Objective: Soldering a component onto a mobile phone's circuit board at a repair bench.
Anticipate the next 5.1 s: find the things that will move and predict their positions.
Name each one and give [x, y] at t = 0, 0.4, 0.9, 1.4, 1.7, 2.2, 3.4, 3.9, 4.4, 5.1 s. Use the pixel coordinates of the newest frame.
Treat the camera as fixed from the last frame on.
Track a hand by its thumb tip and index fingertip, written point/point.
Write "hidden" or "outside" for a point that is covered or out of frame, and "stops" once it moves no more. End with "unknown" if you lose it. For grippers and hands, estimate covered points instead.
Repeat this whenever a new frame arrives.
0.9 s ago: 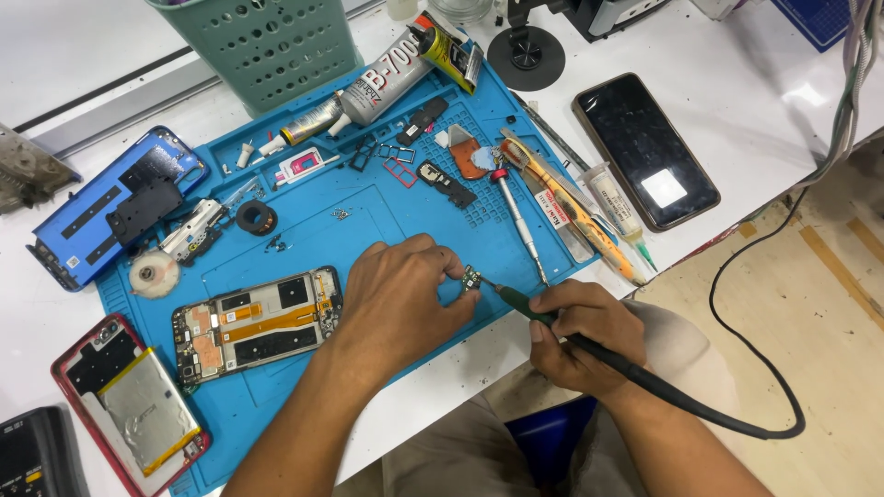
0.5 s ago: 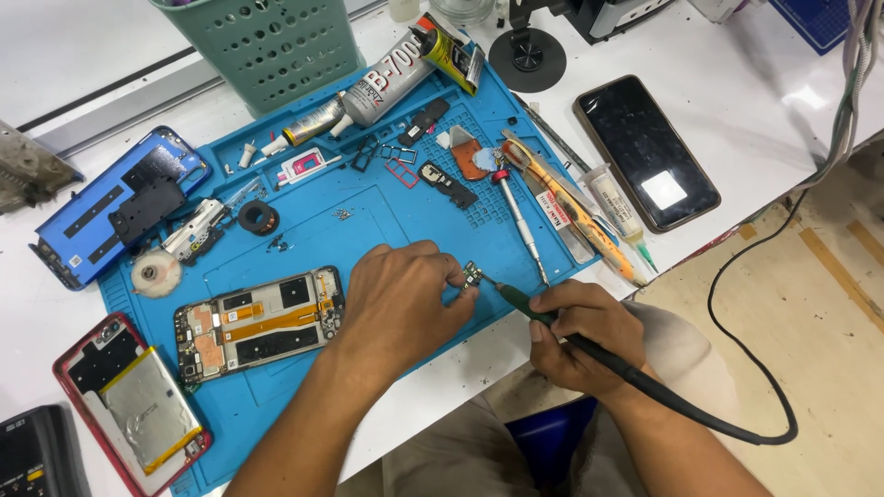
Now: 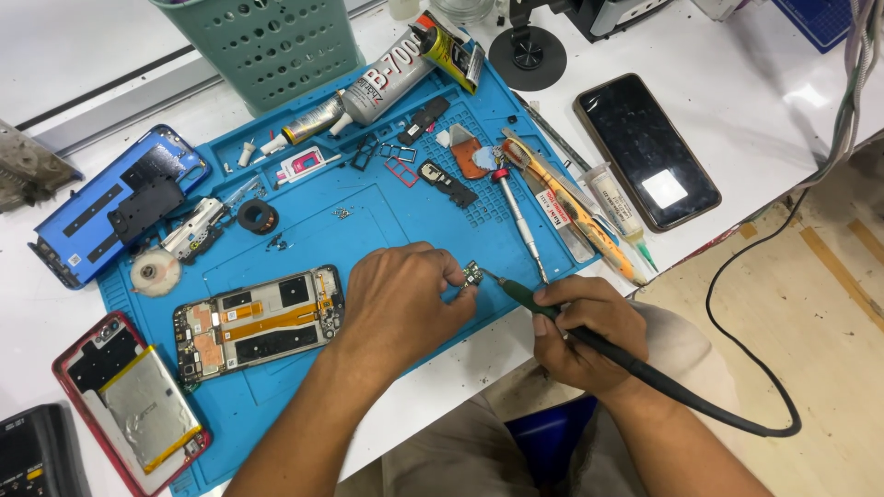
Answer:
green and black soldering iron: [609, 351] [614, 341] [621, 328] [623, 322] [617, 331] [617, 329] [617, 330] [618, 322] [632, 277] [635, 272]
right hand: [537, 311]/[561, 326] [539, 309]/[568, 317] [549, 297]/[573, 306] [551, 291]/[578, 301] [542, 301]/[573, 307] [548, 294]/[575, 305] [542, 298]/[567, 306] [545, 295]/[572, 301] [560, 265]/[583, 263] [569, 259]/[589, 260]

